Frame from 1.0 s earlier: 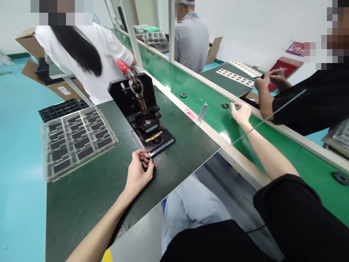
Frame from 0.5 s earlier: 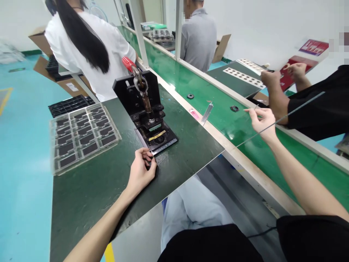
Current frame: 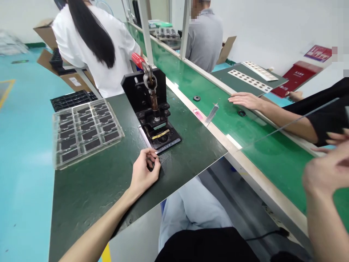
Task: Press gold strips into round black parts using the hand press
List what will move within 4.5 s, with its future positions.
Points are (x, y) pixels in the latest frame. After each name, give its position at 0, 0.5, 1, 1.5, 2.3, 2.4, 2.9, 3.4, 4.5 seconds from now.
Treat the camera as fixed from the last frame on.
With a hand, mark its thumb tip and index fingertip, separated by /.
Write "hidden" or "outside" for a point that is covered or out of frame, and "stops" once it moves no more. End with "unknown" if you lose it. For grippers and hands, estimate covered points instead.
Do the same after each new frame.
round black part: (197, 98) (197, 98) (197, 98) (201, 106) (179, 153) (178, 153) (175, 152) (177, 152) (176, 156)
thin metal strip: (219, 135) (164, 166) (153, 179) (153, 172) (154, 173) (154, 173) (160, 167) (197, 137) (172, 123)
left hand: (158, 159)/(156, 152) (162, 157)/(169, 155) (160, 151)/(164, 153) (161, 152)/(165, 155) (165, 155)/(166, 158) (165, 155)/(166, 158) (161, 154)/(169, 155) (166, 158)/(175, 154) (176, 169)/(181, 162)
right hand: (346, 142)/(330, 127) (172, 183)/(159, 174) (227, 102)/(225, 95) (202, 106)/(206, 103) (177, 154)/(176, 155) (174, 158)/(175, 155) (170, 179)/(168, 176) (182, 143)/(183, 145) (165, 131)/(166, 135)

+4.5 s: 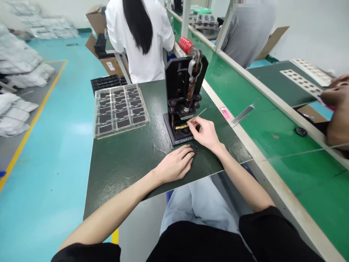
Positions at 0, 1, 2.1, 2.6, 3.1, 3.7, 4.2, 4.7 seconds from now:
round black part: (194, 149) (191, 153) (192, 157) (193, 158) (194, 158) stops
thin metal strip: (197, 116) (202, 119) (214, 146) (206, 145) (214, 141) (206, 160) (211, 157) (213, 146)
left hand: (192, 161)/(197, 156) (195, 160)/(192, 148) (194, 165)/(192, 151) (196, 166)/(193, 152) (198, 164)/(193, 153) (204, 171)/(205, 166) (201, 174)/(202, 181) (197, 166)/(191, 149)
right hand: (188, 123)/(188, 126) (188, 123)/(192, 130) (199, 151)/(199, 154) (197, 152)/(199, 157) (200, 147)/(202, 152) (209, 150)/(206, 151) (204, 165)/(202, 163) (202, 151)/(202, 154)

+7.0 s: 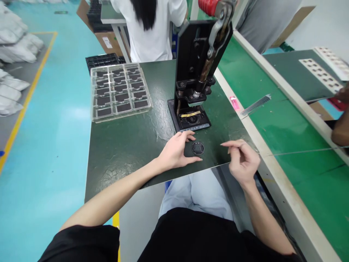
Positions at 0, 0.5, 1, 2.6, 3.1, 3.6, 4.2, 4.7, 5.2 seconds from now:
round black part: (197, 148) (197, 149) (193, 117) (192, 118) (192, 118) (190, 119) (297, 177) (298, 104) hidden
thin metal strip: (232, 146) (216, 164) hidden hidden hidden (190, 113) hidden hidden hidden
red-handled press lever: (209, 6) (209, 6) (209, 6) hidden outside stops
left hand: (201, 161)/(195, 136) (181, 127)/(178, 126) (181, 128)/(178, 127) (184, 133)/(178, 127) (183, 132)/(178, 126) (181, 132)/(176, 126) (178, 130)/(171, 123) stops
right hand: (231, 146)/(221, 144) (199, 156)/(195, 142) (192, 122)/(192, 112) unknown

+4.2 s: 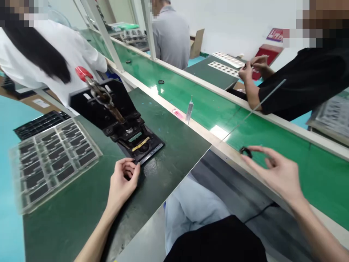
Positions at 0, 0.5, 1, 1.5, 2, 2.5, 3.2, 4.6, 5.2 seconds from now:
round black part: (246, 152) (223, 95) hidden hidden hidden hidden hidden hidden hidden
thin metal strip: hidden hidden hidden (255, 135) (250, 133) (243, 139) (254, 118) (327, 97) (231, 173)
right hand: (241, 156)/(244, 150) (220, 99)/(222, 97) unknown

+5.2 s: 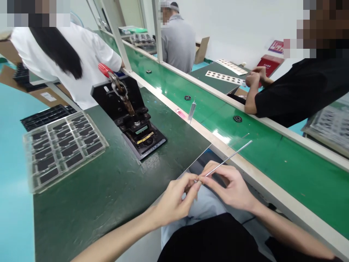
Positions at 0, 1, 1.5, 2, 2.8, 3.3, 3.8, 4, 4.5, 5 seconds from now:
thin metal strip: (226, 160) (230, 142) (233, 141) stops
thin metal strip: hidden hidden hidden hidden hidden hidden (220, 127) (215, 135) stops
left hand: (199, 185)/(203, 185) (190, 179)/(190, 189) (190, 180)/(191, 190) (191, 180)/(191, 191) (191, 180)/(192, 191) (192, 183)/(189, 198) (192, 182)/(194, 193) stops
right hand: (203, 177)/(200, 181) (209, 147)/(210, 153) (217, 141)/(215, 147) (215, 139)/(216, 147) (209, 156)/(210, 159) (190, 185)/(188, 185) (235, 115)/(235, 118) (218, 116)/(217, 119) (219, 119)/(219, 120) (241, 113)/(239, 114)

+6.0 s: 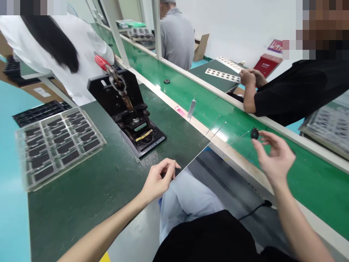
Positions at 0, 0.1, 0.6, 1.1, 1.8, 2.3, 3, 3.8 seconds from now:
round black part: (255, 134) (224, 145) (170, 159) (167, 160) (168, 162) stops
thin metal strip: (234, 140) (234, 140) (234, 140) (239, 139) (240, 145) (157, 125) stops
left hand: (177, 163)/(179, 170) (175, 164)/(177, 164) (170, 168)/(166, 153) (171, 165)/(166, 155) (171, 167)/(166, 157) (174, 168)/(170, 158) (174, 170)/(169, 158) (174, 169)/(166, 156)
right hand: (247, 141)/(255, 133) (223, 152)/(230, 142) (194, 162)/(191, 153) (229, 145)/(230, 145) (213, 141)/(213, 139) (147, 132)/(153, 134) (148, 134)/(153, 138) (148, 135)/(153, 137)

